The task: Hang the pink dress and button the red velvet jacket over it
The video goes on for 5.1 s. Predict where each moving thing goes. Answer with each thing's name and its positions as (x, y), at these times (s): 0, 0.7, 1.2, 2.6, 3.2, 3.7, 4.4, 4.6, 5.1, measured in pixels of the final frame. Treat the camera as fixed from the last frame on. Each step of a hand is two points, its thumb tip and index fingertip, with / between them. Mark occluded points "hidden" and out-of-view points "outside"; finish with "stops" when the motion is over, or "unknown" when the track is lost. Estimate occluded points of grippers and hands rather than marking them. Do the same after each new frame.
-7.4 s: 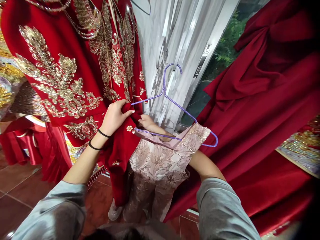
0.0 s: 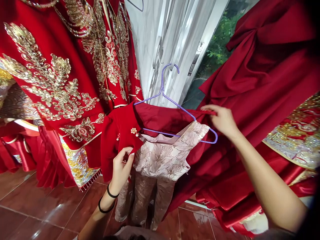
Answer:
red velvet jacket: (131, 130) (144, 130) (154, 134) (179, 132) (156, 142) (146, 142) (149, 139) stops
left hand: (132, 153)/(134, 151) (135, 155)/(133, 164) (133, 155)/(131, 164) (134, 157)/(131, 167) (144, 159)/(140, 169) (147, 163)/(145, 171) (127, 151)/(122, 143) (122, 151)/(120, 146) (154, 144)/(154, 144)
right hand: (214, 114)/(203, 104) (197, 134)/(197, 119) (176, 144)/(183, 126) (269, 104)/(257, 98) (177, 152)/(173, 144) (164, 150)/(168, 142) (163, 158)/(163, 147) (174, 162)/(174, 150) (171, 160)/(173, 153)

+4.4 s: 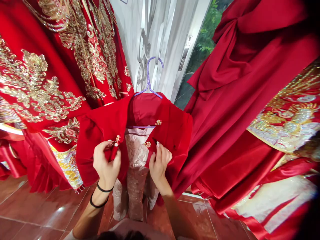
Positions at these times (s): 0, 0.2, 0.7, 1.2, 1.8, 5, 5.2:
red velvet jacket: (139, 135) (139, 133) (140, 135) (138, 139) (143, 141) stops
left hand: (117, 148)/(110, 141) (112, 149)/(110, 144) (143, 139)/(143, 140) (143, 132)/(146, 130) (117, 106)/(113, 103) (125, 132)/(127, 127) (128, 132)/(132, 115)
right hand: (155, 153)/(154, 143) (165, 155)/(164, 144) (161, 154)/(163, 147) (161, 157)/(162, 151) (160, 161)/(161, 156) unknown

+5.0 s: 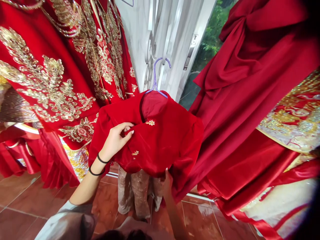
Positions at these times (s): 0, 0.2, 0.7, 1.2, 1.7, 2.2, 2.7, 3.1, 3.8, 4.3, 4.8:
left hand: (133, 131)/(134, 127) (135, 132)/(140, 115) (141, 119)/(140, 120) (135, 108)/(133, 91) (138, 101)/(137, 95) (134, 100)/(132, 99) (143, 128)/(148, 119) (141, 126)/(146, 123) (145, 122)/(149, 116) (149, 116)/(152, 115) (151, 120)/(152, 117)

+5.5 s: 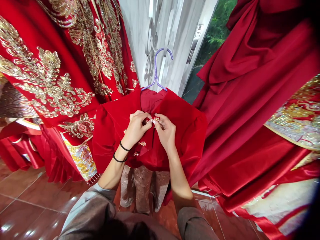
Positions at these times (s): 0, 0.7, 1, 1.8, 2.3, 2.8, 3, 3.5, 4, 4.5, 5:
left hand: (151, 120)/(152, 121) (148, 121)/(151, 118) (150, 120)/(151, 117) (134, 124)/(146, 121) (142, 126)/(143, 125) (151, 115)/(153, 115) (152, 118)/(153, 118) (149, 118)/(151, 119) (150, 116)/(151, 117) (149, 117)/(151, 117) (153, 116)/(152, 117)
right hand: (154, 121)/(154, 115) (152, 121)/(161, 116) (153, 121)/(163, 118) (153, 123)/(157, 117) (153, 123)/(158, 119) (151, 122)/(157, 120) (151, 121)/(158, 119) (150, 122)/(157, 119) (150, 122)/(156, 119) stops

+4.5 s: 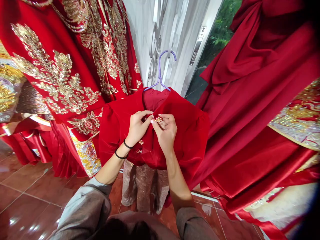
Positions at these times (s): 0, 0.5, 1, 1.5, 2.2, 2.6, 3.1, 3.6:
left hand: (152, 115)/(154, 115) (155, 114)/(155, 115) (157, 121)/(154, 120) (154, 120)/(155, 120) (153, 122)/(155, 120) (153, 122)/(155, 121) (153, 122)/(155, 120) (157, 117)/(158, 109)
right hand: (152, 120)/(158, 116) (152, 119)/(157, 117) (153, 120)/(155, 118) (155, 120)/(156, 114) (154, 121)/(156, 114) (155, 122)/(156, 115) (157, 121)/(162, 115) (160, 115)/(171, 109)

